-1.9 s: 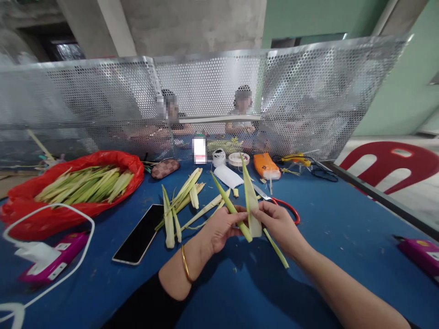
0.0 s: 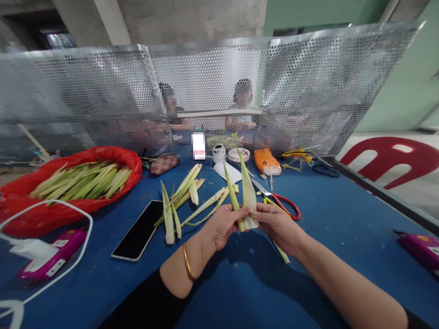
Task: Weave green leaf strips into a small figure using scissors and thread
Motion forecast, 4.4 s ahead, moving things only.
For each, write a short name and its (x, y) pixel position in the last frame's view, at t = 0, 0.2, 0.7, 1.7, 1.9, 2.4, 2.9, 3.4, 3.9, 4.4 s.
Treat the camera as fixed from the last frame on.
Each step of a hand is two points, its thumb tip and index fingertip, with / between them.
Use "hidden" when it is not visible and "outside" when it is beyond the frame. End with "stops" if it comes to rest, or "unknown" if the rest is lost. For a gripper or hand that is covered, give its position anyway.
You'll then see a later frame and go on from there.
pale green husk leaf: (248, 194) (249, 193) (262, 194) (259, 197) (260, 199) (263, 203) (257, 209) (259, 238) (260, 198) (261, 202)
curled broad green husk leaf: (233, 198) (232, 197) (244, 186) (245, 187) (249, 189) (254, 196) (248, 190) (238, 187) (247, 192) (243, 194)
left hand: (256, 207)/(255, 211) (251, 204)/(250, 207) (248, 205)/(245, 207) (244, 203)/(244, 207) (247, 206)/(246, 210) (255, 216)/(253, 218) (251, 205)/(248, 210) (241, 198)/(240, 204) (248, 207)/(246, 212) (251, 204)/(248, 211)
right hand: (248, 212)/(243, 214) (251, 211)/(251, 214) (254, 201)/(252, 202) (253, 202)/(257, 212) (258, 199)/(259, 208) (257, 201)/(258, 212) (249, 208)/(260, 226) (247, 222)/(255, 234) (262, 195)/(264, 203) (257, 204)/(260, 220)

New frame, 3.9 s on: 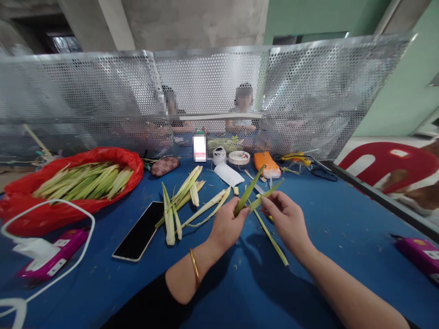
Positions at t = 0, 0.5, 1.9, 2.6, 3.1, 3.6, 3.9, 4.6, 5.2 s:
pale green husk leaf: (261, 200) (262, 204) (252, 205) (283, 270) stops
curled broad green husk leaf: (247, 194) (244, 196) (232, 206) (236, 201) (238, 198) (243, 197) (246, 199) (246, 205) (244, 202)
left hand: (248, 208)/(246, 213) (252, 206)/(248, 213) (240, 198)/(241, 204) (234, 194)/(240, 200) (248, 202)/(244, 214) (247, 210)/(246, 224) (248, 208)/(243, 220) (246, 199)/(245, 209) (250, 212)/(245, 205)
right hand: (262, 198)/(264, 205) (257, 206)/(261, 222) (244, 214)/(248, 225) (244, 219)/(244, 223) (246, 215)/(248, 223) (252, 214)/(253, 217) (255, 208)/(255, 218) (248, 213)/(250, 214) (253, 210)/(254, 215)

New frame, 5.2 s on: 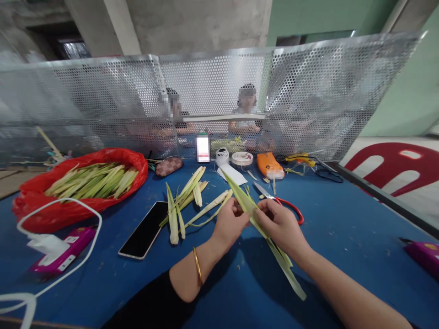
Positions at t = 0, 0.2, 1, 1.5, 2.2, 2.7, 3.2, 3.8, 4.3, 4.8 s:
curled broad green husk leaf: (246, 203) (252, 202) (240, 200) (246, 199) (243, 190) (246, 189) (246, 190) (248, 188) (256, 190) (252, 210)
left hand: (253, 213)/(248, 205) (243, 213)/(235, 195) (253, 219)/(252, 221) (254, 219)/(247, 222) (249, 207)/(249, 208) (252, 208)/(253, 211) (252, 206)/(252, 210) (254, 205)/(255, 211) (239, 200)/(241, 205) (247, 207)/(247, 205)
right hand: (255, 211)/(256, 215) (259, 210)/(260, 214) (257, 212)/(258, 217) (259, 207)/(262, 214) (253, 210)/(256, 216) (251, 212)/(258, 217) (249, 211)/(256, 221) (251, 208)/(254, 220) (260, 201)/(269, 194) (258, 210)/(257, 214)

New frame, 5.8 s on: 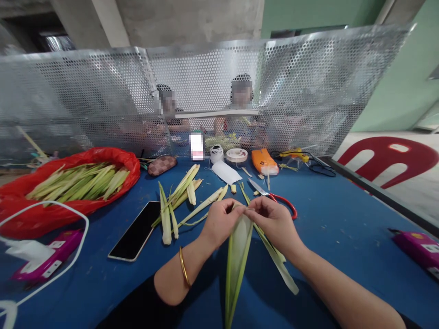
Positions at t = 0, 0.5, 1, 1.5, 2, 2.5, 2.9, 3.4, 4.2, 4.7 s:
curled broad green husk leaf: (237, 256) (235, 257) (236, 255) (236, 257) (238, 255) (243, 244) (241, 245) (235, 239) (233, 237) (232, 231)
left hand: (246, 206)/(246, 214) (243, 205)/(244, 212) (241, 203)/(242, 211) (239, 202)/(238, 211) (235, 198)/(235, 208) (239, 204)/(241, 206) (238, 203)/(239, 207) (232, 199)/(234, 207) (226, 196)/(227, 205) unknown
right hand: (246, 209)/(250, 212) (246, 211)/(250, 213) (243, 213)/(251, 219) (242, 219)/(249, 226) (242, 222)/(247, 229) (243, 216)/(247, 218) (246, 219)/(246, 222) (242, 228)/(243, 224) (233, 235)/(239, 234) (235, 232)/(242, 239)

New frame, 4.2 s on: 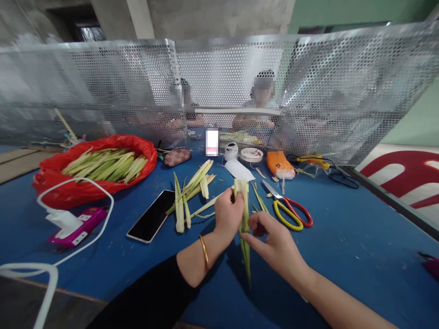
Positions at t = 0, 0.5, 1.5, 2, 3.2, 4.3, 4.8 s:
curled broad green husk leaf: (245, 233) (245, 228) (251, 213) (246, 212) (278, 255) (264, 257) (260, 255)
short pale leaf strip: hidden hidden (277, 195) (295, 201) hidden (285, 245) hidden
right hand: (245, 232)/(252, 232) (248, 229)/(255, 236) (267, 218)/(266, 224) (282, 215)/(283, 222) (263, 205)/(266, 207) (263, 206)/(266, 210) (261, 210)/(264, 214)

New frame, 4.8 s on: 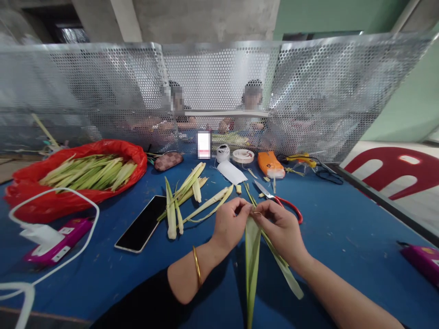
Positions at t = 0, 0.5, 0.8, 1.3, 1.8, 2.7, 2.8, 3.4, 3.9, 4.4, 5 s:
curled broad green husk leaf: (252, 257) (252, 257) (250, 256) (247, 255) (251, 252) (249, 242) (249, 242) (245, 240) (252, 227) (248, 224) (244, 224)
left hand: (250, 205)/(252, 213) (249, 203)/(249, 212) (247, 202)/(248, 210) (242, 201)/(244, 208) (241, 198)/(241, 205) (246, 202)/(240, 213) (244, 201)/(238, 213) (239, 196)/(238, 206) (252, 204)/(248, 212) (250, 204)/(245, 213) (243, 198)/(241, 207)
right hand: (253, 211)/(255, 215) (251, 213)/(255, 219) (250, 215)/(252, 219) (249, 221)/(250, 225) (245, 221)/(251, 226) (248, 219)/(249, 222) (249, 222)/(250, 225) (245, 226)/(246, 229) (253, 215)/(252, 219) (251, 216)/(251, 219) (250, 226)/(247, 226)

